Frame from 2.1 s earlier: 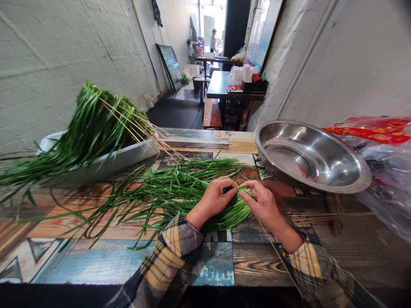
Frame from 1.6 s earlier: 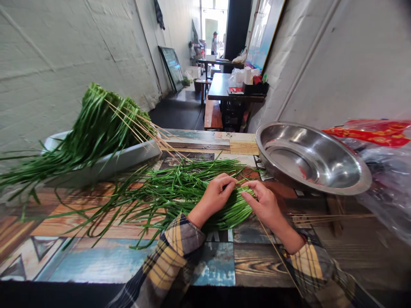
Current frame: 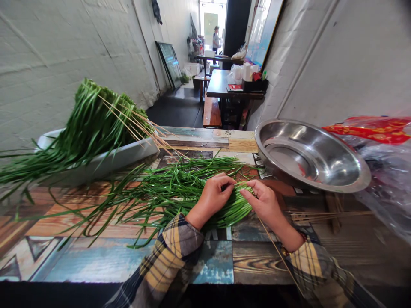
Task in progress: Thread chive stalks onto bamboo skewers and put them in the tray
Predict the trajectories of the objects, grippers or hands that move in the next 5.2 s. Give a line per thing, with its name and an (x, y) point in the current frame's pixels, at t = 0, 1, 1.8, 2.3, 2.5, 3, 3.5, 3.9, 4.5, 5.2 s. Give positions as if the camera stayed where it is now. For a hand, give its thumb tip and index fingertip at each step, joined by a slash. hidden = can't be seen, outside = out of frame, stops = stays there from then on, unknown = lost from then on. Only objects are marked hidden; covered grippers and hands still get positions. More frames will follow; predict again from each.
bamboo skewer threaded with chives: (234, 208) (233, 208) (231, 208) (225, 197) (226, 204) (231, 226) (195, 255) (189, 252) (207, 233) (207, 246)
left hand: (232, 186)/(238, 188) (233, 186)/(239, 189) (236, 187)/(235, 191) (252, 166)/(244, 171) (261, 147)/(249, 159) (248, 160)/(250, 158) unknown
right hand: (242, 191)/(241, 189) (242, 189)/(242, 189) (240, 189)/(238, 185) (244, 163)/(239, 157) (254, 138)/(256, 115) (308, 177)/(282, 183) (264, 183)/(253, 196) (258, 186)/(244, 196) (263, 184)/(248, 186) (248, 190)/(241, 191)

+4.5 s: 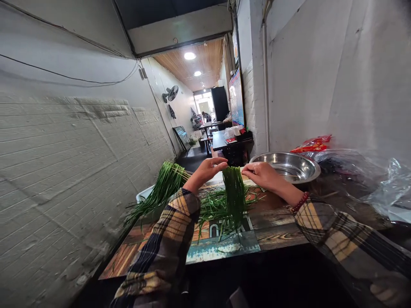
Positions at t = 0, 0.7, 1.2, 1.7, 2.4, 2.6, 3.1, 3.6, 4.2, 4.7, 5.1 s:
bamboo skewer threaded with chives: (234, 192) (235, 195) (237, 196) (238, 197) (238, 198) (238, 197) (239, 194) (241, 195) (237, 191) (230, 191) (223, 199)
left hand: (227, 165)/(229, 164) (236, 179)/(235, 181) (235, 179)/(237, 176) (233, 179)/(233, 181) (230, 179)/(230, 181) (230, 178)/(229, 180) (229, 178)/(228, 178) (232, 179)/(230, 180) (240, 180)/(241, 170) (238, 183)/(238, 177) (230, 193)/(233, 183)
right hand: (243, 172)/(242, 176) (240, 175)/(241, 179) (243, 175)/(245, 181) (244, 176)/(246, 182) (246, 177)/(246, 182) (247, 177)/(247, 183) (249, 176)/(249, 182) (250, 177)/(252, 183) (250, 174)/(251, 180) (242, 172)/(246, 178) (238, 171)/(236, 171)

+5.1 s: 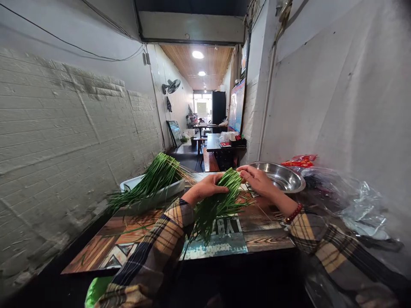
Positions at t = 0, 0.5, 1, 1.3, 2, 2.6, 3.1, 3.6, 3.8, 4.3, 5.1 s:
bamboo skewer threaded with chives: (222, 198) (216, 204) (228, 207) (227, 217) (235, 215) (237, 214) (238, 211) (242, 212) stops
left hand: (231, 192)/(234, 183) (224, 200)/(226, 195) (235, 206)/(233, 203) (225, 193)/(223, 192) (229, 191)/(230, 192) (235, 198)/(235, 199) (235, 194)/(235, 194) (239, 197)/(241, 197) stops
right hand: (241, 172)/(237, 172) (228, 177)/(229, 186) (237, 188)/(237, 194) (242, 199)/(242, 207) (243, 198)/(244, 205) (242, 199)/(241, 205) (244, 196)/(243, 202) stops

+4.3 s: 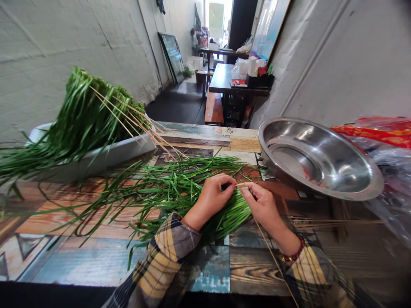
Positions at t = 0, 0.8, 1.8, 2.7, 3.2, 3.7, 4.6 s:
bamboo skewer threaded with chives: (232, 213) (234, 212) (233, 213) (233, 214) (231, 212) (223, 196) (238, 141)
left hand: (233, 186)/(238, 188) (234, 187)/(239, 191) (232, 186)/(237, 189) (235, 189)/(240, 194) (240, 189)/(238, 198) (234, 175)/(227, 183) (210, 210)/(207, 197)
right hand: (242, 189)/(236, 189) (243, 190)/(237, 191) (242, 190)/(237, 186) (243, 189)/(241, 188) (249, 184)/(241, 186) (269, 188)/(254, 181) unknown

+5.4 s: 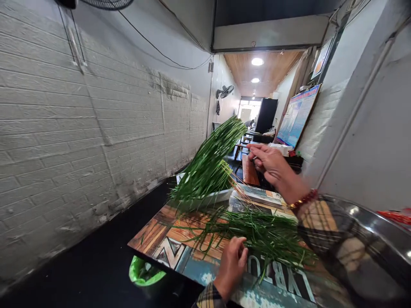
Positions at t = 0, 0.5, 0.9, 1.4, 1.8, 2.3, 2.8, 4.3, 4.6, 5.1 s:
bamboo skewer threaded with chives: (213, 156) (208, 174) (213, 169) stops
pile of loose chive stalks: (257, 233) (257, 233) (257, 233) (257, 233) (257, 233) (257, 233) (268, 226) (274, 225) (278, 226) (288, 231)
left hand: (244, 250)/(248, 242) (248, 259)/(251, 244) (245, 250)/(248, 239) (248, 244)/(248, 236) (283, 277)/(284, 271) (224, 212)/(223, 211) (235, 210)/(235, 211) (274, 215)/(276, 212) (277, 211)/(279, 212) (285, 214)/(287, 212)
right hand: (247, 149)/(246, 148) (226, 166)/(226, 168) (252, 177)/(249, 173) (315, 267)/(306, 265) (323, 284)/(314, 281) (323, 281)/(313, 279) (323, 278)/(315, 278) (325, 274)/(316, 276) (324, 273)/(316, 275) (325, 276)/(316, 276)

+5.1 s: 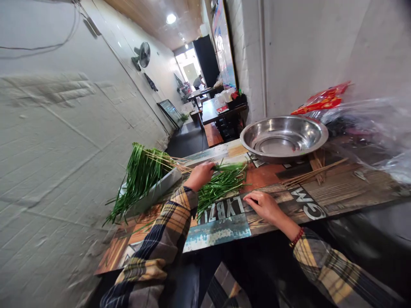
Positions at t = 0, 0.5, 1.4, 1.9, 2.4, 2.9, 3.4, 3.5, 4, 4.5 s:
pile of loose chive stalks: (218, 183) (214, 187) (204, 187) stops
bare bamboo skewer: (316, 172) (316, 172) (316, 172) (316, 172) (316, 172) (305, 172) (273, 201) (269, 207) (263, 215) (264, 214)
left hand: (213, 171)/(216, 168) (210, 209)/(207, 187) (182, 213)/(185, 209) (189, 206)/(189, 199) (232, 208)/(234, 201) (232, 210)/(234, 203) (233, 215)/(233, 210) (234, 220)/(235, 220) (230, 232)/(233, 235) (234, 236)/(234, 242)
right hand: (247, 199)/(244, 201) (247, 199)/(245, 202) (248, 201)/(246, 203) (248, 197)/(245, 198) (286, 179)/(279, 176) (293, 177)/(289, 175) (251, 211)/(258, 210) (248, 216)/(258, 215) (245, 227)/(255, 224) (246, 231)/(255, 225)

